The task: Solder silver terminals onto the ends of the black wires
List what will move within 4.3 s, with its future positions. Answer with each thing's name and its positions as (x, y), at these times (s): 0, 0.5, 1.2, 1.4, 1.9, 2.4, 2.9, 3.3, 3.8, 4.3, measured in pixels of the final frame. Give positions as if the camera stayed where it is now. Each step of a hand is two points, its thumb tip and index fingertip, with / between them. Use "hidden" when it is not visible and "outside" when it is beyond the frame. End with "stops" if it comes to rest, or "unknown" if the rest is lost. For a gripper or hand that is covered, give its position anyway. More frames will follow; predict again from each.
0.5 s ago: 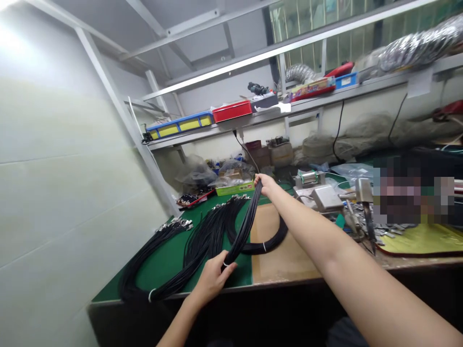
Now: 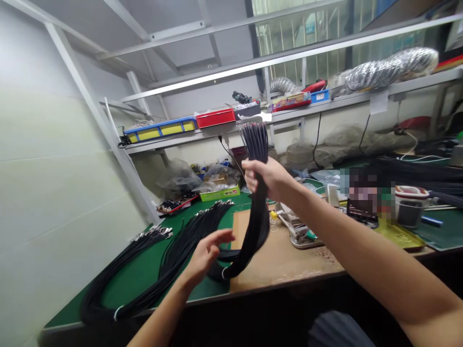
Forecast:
black wire bundle with red tips: (257, 212) (332, 267) (345, 275) (342, 268) (340, 258) (345, 260) (332, 255) (329, 253) (330, 256) (325, 252)
silver terminal: hidden hidden hidden hidden (360, 217) (357, 257) (354, 255) (354, 260) (355, 261) (350, 253)
left hand: (222, 250)/(238, 232) (364, 272)/(380, 289) (379, 289)/(382, 315) (373, 274)/(361, 300) (364, 259)/(361, 284) (373, 263)/(371, 292) (361, 260)/(352, 266) (357, 259)/(354, 270) (360, 259)/(354, 272) (354, 259)/(348, 267)
right hand: (242, 165)/(245, 171) (326, 317)/(338, 326) (338, 218)/(329, 216) (348, 224)/(341, 226) (364, 221)/(361, 221) (356, 258)/(357, 260) (353, 253)/(358, 260) (354, 260)/(357, 261) (354, 262)/(360, 264) (350, 252)/(352, 257)

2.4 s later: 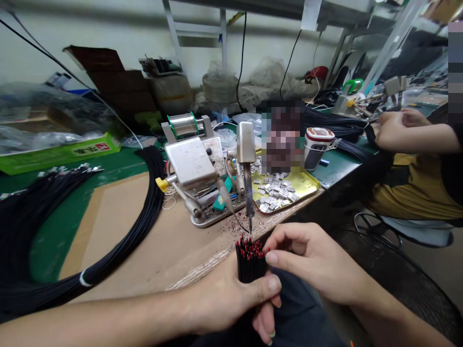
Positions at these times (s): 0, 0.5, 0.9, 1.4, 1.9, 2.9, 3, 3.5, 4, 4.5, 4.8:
black wire bundle with red tips: (251, 267) (234, 259) (229, 258) (231, 260) (225, 253) (213, 237) stops
silver terminal: (266, 254) (263, 251) (262, 255) (263, 257) (259, 245) (256, 232) (256, 232) (256, 233) stops
left hand: (289, 275)/(280, 308) (271, 261)/(260, 262) (267, 259)/(261, 272) (270, 256)/(261, 269) (262, 255)/(255, 263) (244, 240)/(244, 237) (243, 239)/(245, 238) (243, 240)/(246, 238) (245, 242)/(248, 240) stops
right hand: (266, 257)/(266, 256) (263, 249)/(267, 255) (262, 254)/(266, 253) (262, 259)/(269, 256) (259, 242)/(261, 247) (255, 230)/(259, 226) (255, 230)/(258, 226) (256, 231)/(259, 226) (253, 236)/(260, 230) (255, 236)/(262, 234) (256, 237)/(262, 234)

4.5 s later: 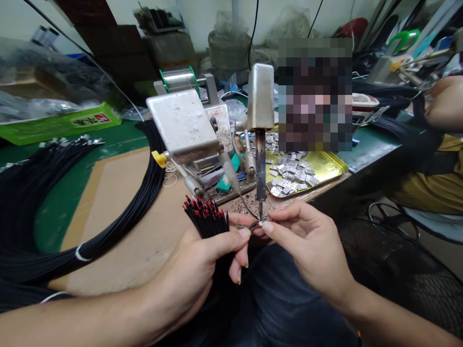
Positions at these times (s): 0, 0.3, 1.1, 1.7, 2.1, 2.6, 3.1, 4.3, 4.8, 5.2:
black wire bundle with red tips: (211, 224) (211, 224) (218, 233) (246, 269) (240, 262) (227, 247) (224, 249) (213, 225) stops
silver terminal: (263, 223) (264, 223) (268, 228) (314, 279) stops
silver terminal: hidden hidden hidden (280, 184) (297, 191) (272, 249) (268, 248) (264, 219) stops
left hand: (251, 232)/(254, 231) (252, 232)/(255, 230) (263, 238)/(264, 233) (292, 289)/(278, 301) (288, 275)/(278, 278) (283, 267)/(264, 257) (277, 257)/(264, 266) (255, 229)/(254, 225) stops
right hand: (264, 224)/(272, 221) (265, 225)/(273, 222) (270, 234)/(272, 226) (281, 183)/(280, 187) (298, 192)/(298, 193) (270, 255)/(272, 253) (268, 251)/(280, 255) (261, 226)/(269, 213) (263, 223)/(268, 214) (265, 220)/(269, 214)

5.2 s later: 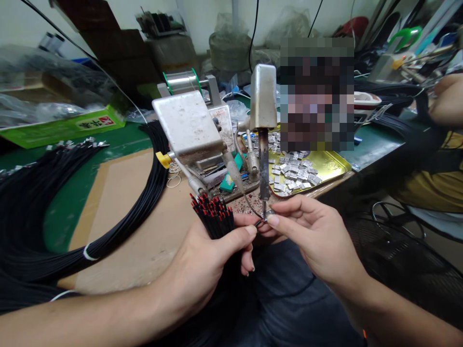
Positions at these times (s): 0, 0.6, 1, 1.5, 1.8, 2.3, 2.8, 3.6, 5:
black wire bundle with red tips: (216, 222) (218, 224) (218, 223) (218, 224) (217, 224) (236, 250) (244, 252) (240, 246) (233, 243)
silver terminal: (268, 218) (267, 221) (267, 221) (268, 221) (267, 222) (315, 256) (319, 277) hidden hidden
silver terminal: hidden hidden hidden hidden hidden hidden hidden (300, 166) (275, 247)
left hand: (259, 228)/(258, 225) (259, 234)/(256, 226) (262, 233)/(256, 224) (263, 231)/(259, 226) (262, 232)/(258, 226) (286, 253)/(280, 257) (284, 273)/(277, 274) (291, 273)/(265, 259) (285, 256)/(270, 263)
right hand: (269, 218)/(273, 213) (264, 228)/(274, 218) (265, 231)/(276, 220) (265, 232)/(278, 222) (265, 231)/(276, 223) (294, 230)/(296, 234) (295, 173)/(294, 177) (304, 172)/(297, 174) (278, 248)/(279, 251)

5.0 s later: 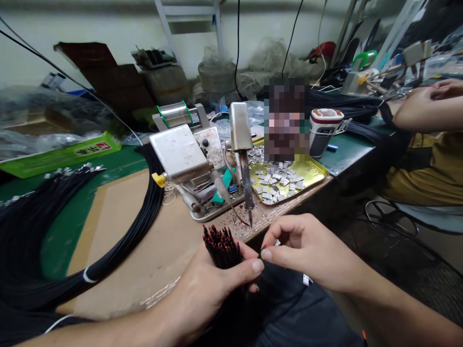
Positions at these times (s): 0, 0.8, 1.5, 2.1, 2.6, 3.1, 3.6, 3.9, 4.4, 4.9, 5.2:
black wire bundle with red tips: (224, 252) (215, 241) (211, 233) (209, 232) (210, 232) (211, 232) (211, 234) (211, 235) (220, 250) (236, 258) (237, 257)
silver terminal: (262, 253) (264, 224) (254, 227) (254, 226) (253, 227) (253, 228) (254, 229) (254, 229) (279, 249) (291, 252) (291, 252)
left hand: (269, 259)/(257, 267) (258, 247)/(249, 239) (250, 232)/(246, 232) (249, 230)/(247, 232) (249, 233)/(245, 232) (251, 234)/(246, 232) (251, 235)/(246, 234) (251, 236)/(246, 234) (264, 246)/(259, 255) (273, 278)/(267, 280) (272, 278)/(265, 279)
right hand: (264, 253)/(265, 256) (262, 227)/(259, 217) (254, 231)/(258, 221) (254, 229)/(257, 219) (252, 235)/(258, 222) (251, 234)/(260, 227) (254, 237)/(261, 227) (254, 236)/(260, 229) (276, 246)/(279, 248) (283, 200)/(278, 203) (284, 200)/(277, 202)

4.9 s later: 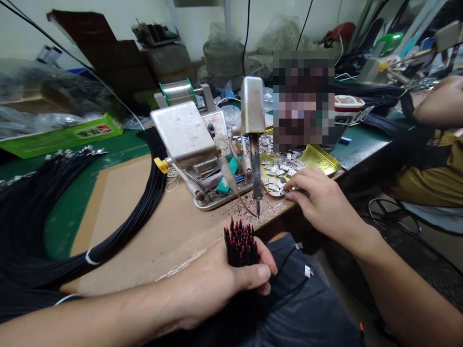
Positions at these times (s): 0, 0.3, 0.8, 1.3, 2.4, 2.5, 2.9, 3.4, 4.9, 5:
black wire bundle with red tips: (241, 249) (242, 248) (233, 241) (228, 239) (213, 221) stops
silver terminal: hidden (282, 189) (286, 204) (268, 248) (261, 217) (261, 218) (261, 216) (260, 217) (260, 221) (260, 221)
left hand: (280, 271)/(272, 272) (279, 271)/(271, 271) (281, 269)/(258, 251) (276, 257)/(261, 259) (254, 223)/(251, 222) stops
right hand: (291, 192)/(285, 195) (291, 191)/(283, 194) (289, 208)/(285, 208) (267, 254)/(275, 254) (261, 220)/(262, 209) (261, 219)/(262, 209) (261, 218)/(263, 208) (260, 220)/(262, 209) (259, 224)/(264, 217) (260, 224)/(265, 216)

